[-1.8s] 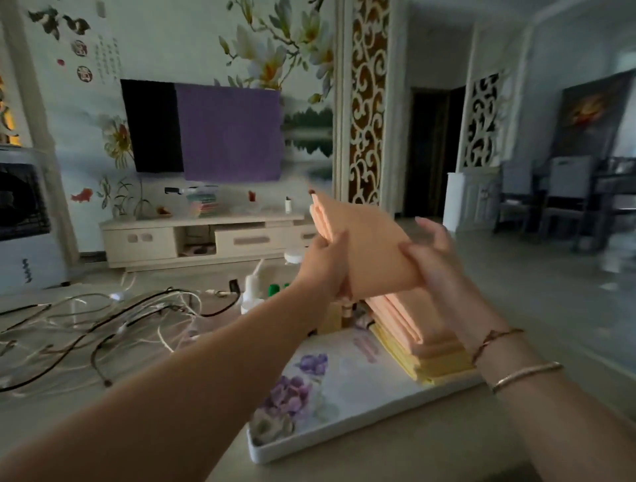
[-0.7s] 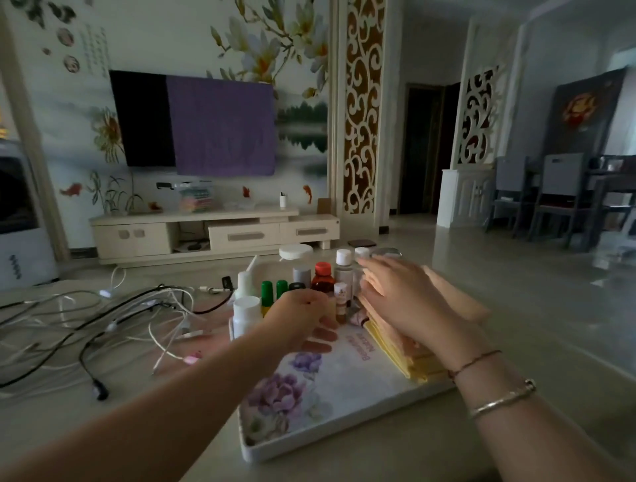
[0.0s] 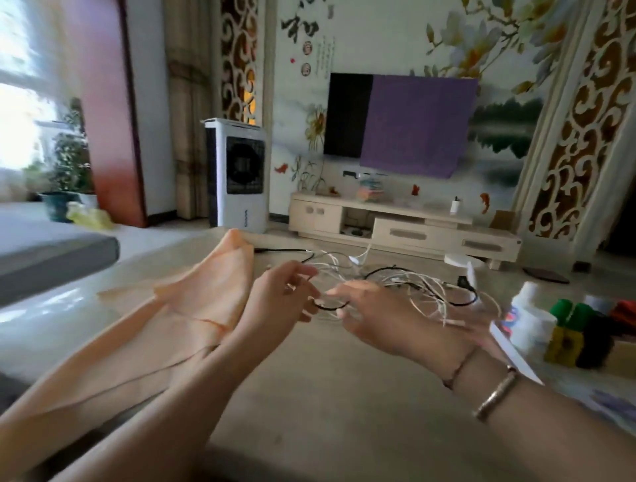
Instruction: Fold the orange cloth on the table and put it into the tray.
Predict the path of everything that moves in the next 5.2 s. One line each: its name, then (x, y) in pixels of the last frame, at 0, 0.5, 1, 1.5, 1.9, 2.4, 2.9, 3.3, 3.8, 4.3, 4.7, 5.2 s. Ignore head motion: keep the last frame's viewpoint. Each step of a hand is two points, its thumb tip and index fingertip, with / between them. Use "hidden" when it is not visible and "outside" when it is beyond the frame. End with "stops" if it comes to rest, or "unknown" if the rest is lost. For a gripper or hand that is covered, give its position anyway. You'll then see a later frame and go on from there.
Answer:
orange cloth: (149, 333) (143, 321) (162, 309) (285, 304) (320, 303) (309, 308) (308, 328) (301, 306) (326, 335) (311, 374) (323, 349) (312, 349)
left hand: (299, 288)/(317, 280) (215, 322)/(201, 320) (224, 300)/(225, 282) (287, 290)/(274, 277) (311, 309)/(297, 286) (312, 343)/(292, 315) (310, 415)/(301, 344) (263, 363)/(276, 319) (222, 305)/(216, 325) (223, 313)/(213, 325) (230, 292)/(229, 299) (222, 282)/(222, 289)
right hand: (336, 304)/(325, 287) (286, 318)/(285, 302) (243, 315)/(264, 318) (381, 225)/(379, 230) (381, 269)/(389, 271) (315, 378)/(321, 306) (398, 389)/(363, 354) (408, 297)/(384, 290) (434, 308)/(441, 321) (396, 355)/(399, 373) (397, 297)/(400, 298) (399, 288)/(403, 288)

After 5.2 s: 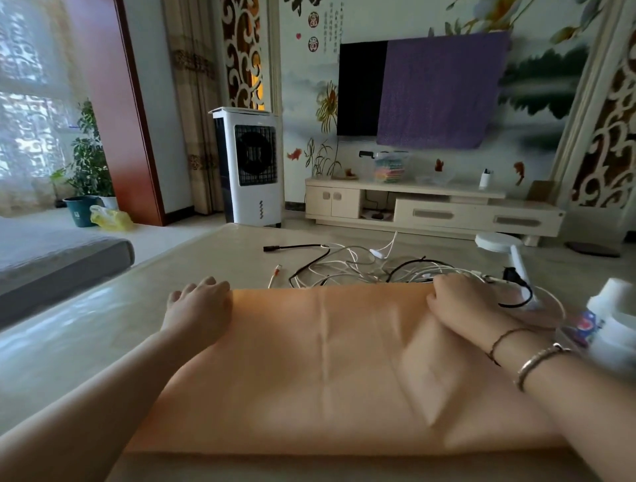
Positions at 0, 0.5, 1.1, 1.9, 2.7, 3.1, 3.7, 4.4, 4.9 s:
orange cloth: (333, 368) (329, 364) (328, 357) (319, 379) (289, 372) (285, 374) (264, 387) (247, 388) (226, 377)
left hand: (223, 294)/(225, 302) (266, 326)/(273, 327) (204, 416)/(258, 373) (189, 339)/(192, 350) (398, 406)/(385, 353) (420, 434)/(391, 350) (299, 314)/(285, 382) (263, 367)/(249, 370) (157, 366)/(91, 354)
right hand: (434, 289)/(439, 288) (395, 327)/(396, 309) (481, 426)/(442, 401) (436, 337)/(439, 346) (427, 344)/(451, 340) (404, 298)/(414, 320) (323, 330)/(324, 339) (263, 378)/(271, 338) (247, 408)/(264, 350)

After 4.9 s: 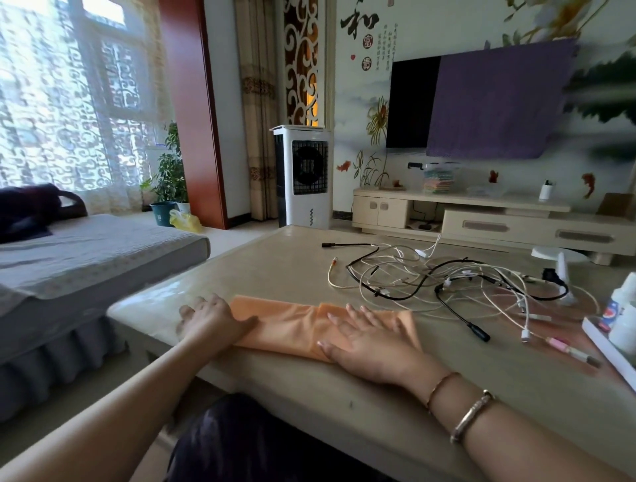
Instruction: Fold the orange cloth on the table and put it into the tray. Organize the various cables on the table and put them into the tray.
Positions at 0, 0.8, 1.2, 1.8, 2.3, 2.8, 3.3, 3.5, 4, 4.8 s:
orange cloth: (298, 330) (364, 331) (374, 333) (379, 325) (515, 266) outside outside outside outside outside
tangle of black and white cables: (437, 281) (437, 281) (437, 281) (437, 281) (437, 281) (437, 281) (437, 281) (437, 281) (437, 281) (430, 263)
left hand: (253, 314)/(210, 302) (373, 285)/(359, 280) (380, 315)/(384, 307) (418, 356)/(413, 315) (589, 248)/(610, 247) outside outside outside (560, 288)/(596, 287) (496, 294)/(507, 278)
right hand: (319, 343)/(328, 310) (404, 281)/(393, 299) (399, 323)/(407, 307) (408, 323)/(414, 305) outside outside outside outside outside/(630, 257) (552, 284)/(578, 281)

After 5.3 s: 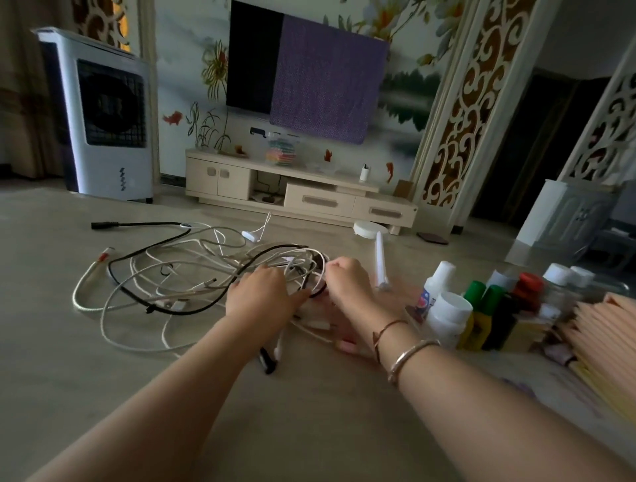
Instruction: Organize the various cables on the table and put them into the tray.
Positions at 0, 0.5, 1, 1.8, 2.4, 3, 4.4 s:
tangle of black and white cables: (209, 278) (204, 272) (195, 260) (159, 262) (186, 269) (197, 268) (206, 263)
white tube light: (381, 260) (381, 260) (381, 260) (342, 293) (315, 296) (303, 335) (311, 385)
left hand: (308, 285)/(280, 287) (313, 301)/(305, 285) (179, 272)/(194, 258) (242, 254)/(256, 260) (149, 240)/(172, 261) (163, 259)/(171, 279) (215, 317)/(205, 322)
right hand: (330, 273)/(320, 279) (319, 287)/(318, 261) (297, 249)/(293, 259) (244, 202)/(243, 213) (243, 273)/(243, 286) (218, 317)/(225, 316) (219, 299)/(215, 296)

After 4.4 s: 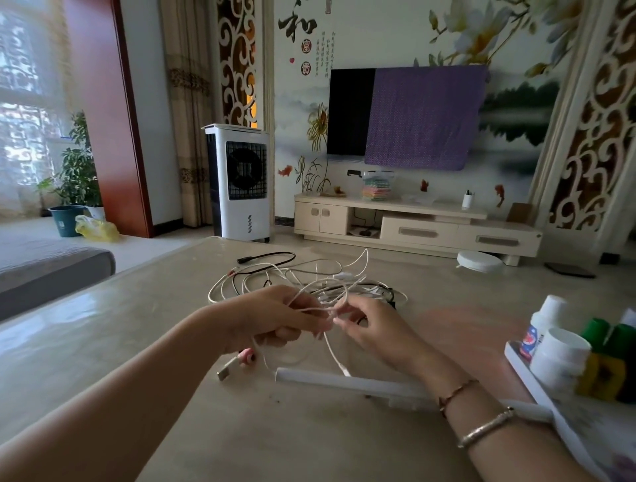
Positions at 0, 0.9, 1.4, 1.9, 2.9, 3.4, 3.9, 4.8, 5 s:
tangle of black and white cables: (313, 293) (318, 309) (336, 315) (348, 316) (325, 297) (335, 305) (335, 316) (332, 328) (332, 328)
white tube light: (407, 393) (395, 365) stops
white charging cable: hidden hidden hidden hidden (407, 265) (400, 219) (376, 201) (305, 277) (295, 274)
left hand: (333, 330)/(326, 334) (334, 333)/(339, 343) (370, 319)/(360, 289) (348, 310)/(337, 300) (308, 289)/(296, 289) (322, 257)/(331, 264) (397, 255)/(393, 243) (304, 218)/(323, 247) (298, 198)/(329, 230)
right hand: (332, 320)/(329, 317) (360, 269)/(349, 279) (389, 325)/(384, 337) (396, 330)/(384, 323) (444, 254)/(434, 243) (416, 178)/(393, 169) (372, 160)/(356, 134) (395, 238)/(398, 235) (400, 249)/(389, 225)

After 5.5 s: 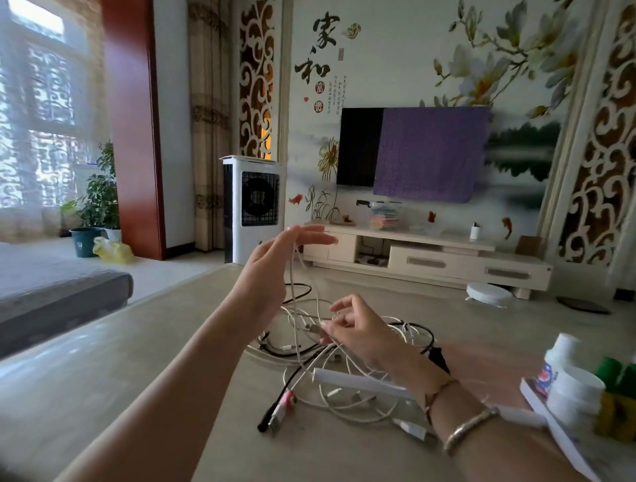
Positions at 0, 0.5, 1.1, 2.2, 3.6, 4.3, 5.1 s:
white charging cable: (298, 278) (280, 290) (285, 292) (280, 317) (342, 279) (311, 276) (298, 273)
left hand: (295, 227)/(332, 243) (269, 243)/(294, 254) (281, 247)/(283, 266) (282, 292)/(292, 295) (351, 317)/(358, 315) (309, 274)/(316, 296) (300, 269)/(300, 294)
right hand: (321, 324)/(327, 312) (340, 293)/(331, 298) (296, 325)/(296, 352) (356, 357)/(344, 362) (358, 271)/(360, 273) (373, 335)/(376, 337) (365, 345)/(384, 336)

